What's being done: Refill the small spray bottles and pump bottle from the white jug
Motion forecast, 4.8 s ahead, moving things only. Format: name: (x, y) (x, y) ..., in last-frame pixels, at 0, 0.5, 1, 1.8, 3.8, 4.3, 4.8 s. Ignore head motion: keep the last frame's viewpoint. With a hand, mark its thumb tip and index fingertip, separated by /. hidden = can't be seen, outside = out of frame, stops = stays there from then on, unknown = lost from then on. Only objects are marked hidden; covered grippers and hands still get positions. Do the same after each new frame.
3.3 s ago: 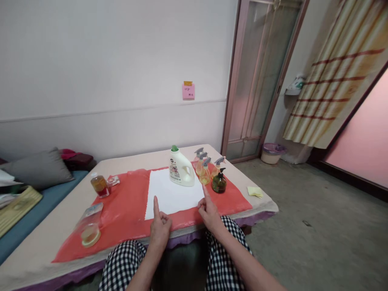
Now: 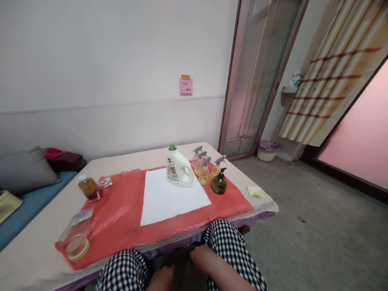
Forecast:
white jug with green spout: (178, 170) (178, 170) (178, 170) (178, 170) (168, 189) stops
right hand: (192, 268)/(194, 261) (189, 241)/(188, 241) (221, 176)/(224, 174) (216, 179)/(219, 176) (178, 182)/(179, 179) (213, 184)/(216, 182) (217, 178)/(220, 176)

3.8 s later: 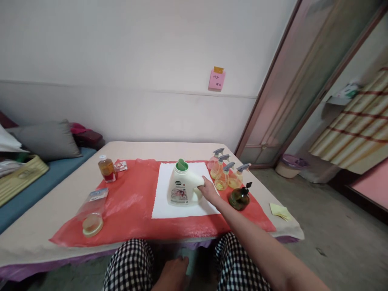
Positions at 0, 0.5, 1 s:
right hand: (195, 181)/(197, 178) (235, 192)/(237, 190) (238, 185)/(241, 184)

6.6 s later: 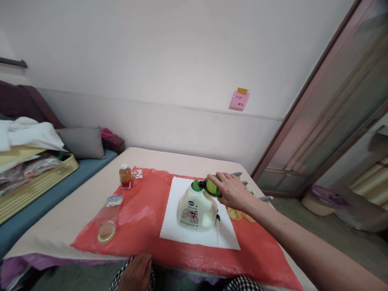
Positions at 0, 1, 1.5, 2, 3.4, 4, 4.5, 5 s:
dark green pump bottle: (212, 187) (208, 178) (202, 172) (204, 171) (193, 268) (188, 277) (205, 289) (206, 287)
black pump head with tube: (218, 217) (218, 217) (218, 217) (218, 217) (218, 217) (219, 209) (250, 229) (229, 257)
left hand: (145, 263)/(152, 258) (142, 266)/(151, 261) (142, 265)/(152, 260) (140, 268)/(151, 261) (202, 283)/(186, 247) outside/(181, 254) outside/(195, 258) outside/(194, 256)
right hand: (222, 193)/(208, 177) (219, 181)/(201, 175) (211, 174)/(194, 177) (212, 174)/(197, 176) (221, 234)/(215, 229) (218, 208)/(219, 208) (249, 236)/(248, 229) (230, 269)/(224, 248)

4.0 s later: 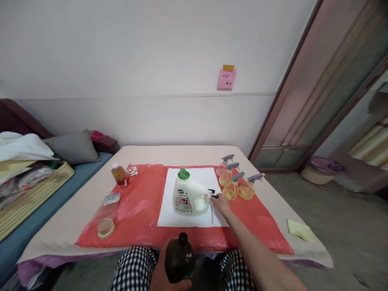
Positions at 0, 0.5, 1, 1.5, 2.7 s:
dark green pump bottle: (179, 259) (196, 269) (194, 268) (197, 272) (195, 274)
black pump head with tube: (213, 194) (231, 209) (210, 236) (212, 244) (212, 242)
left hand: (187, 280)/(174, 239) outside/(186, 241) outside/(184, 239) outside/(187, 243) outside/(186, 242)
right hand: (211, 193)/(213, 193) (229, 215)/(231, 209) (209, 247)/(206, 229) (206, 258)/(208, 242) (200, 255)/(200, 238)

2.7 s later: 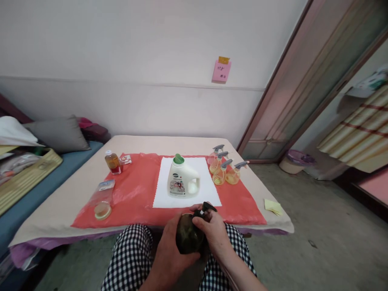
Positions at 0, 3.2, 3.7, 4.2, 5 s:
dark green pump bottle: (189, 234) (157, 164) stops
black pump head with tube: (203, 211) (154, 153) stops
yellow spray bottle: (218, 176) (216, 192) (194, 226) (198, 240) (194, 234)
grey spray trigger head with tube: (226, 164) (231, 170) (180, 190) (180, 207) (171, 204)
right hand: (194, 218)/(194, 208) (222, 175)/(221, 174) (218, 216)/(201, 206) (205, 223)/(184, 231) (210, 230)/(192, 217)

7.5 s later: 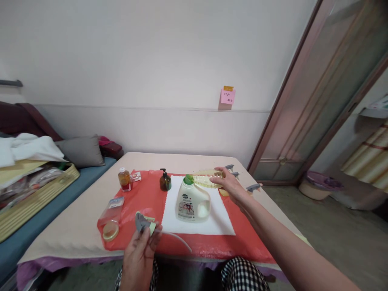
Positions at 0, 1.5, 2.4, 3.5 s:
yellow spray bottle: (208, 179) (215, 187) (211, 222) (194, 245)
grey spray trigger head with tube: (144, 223) (141, 213) (149, 203) (177, 205)
left hand: (150, 227)/(148, 220) (148, 215)/(147, 211) (156, 204)/(156, 201) (181, 217)/(179, 209)
right hand: (210, 177)/(214, 169) (220, 185)/(223, 179) (228, 223)/(222, 213) (209, 236)/(193, 236)

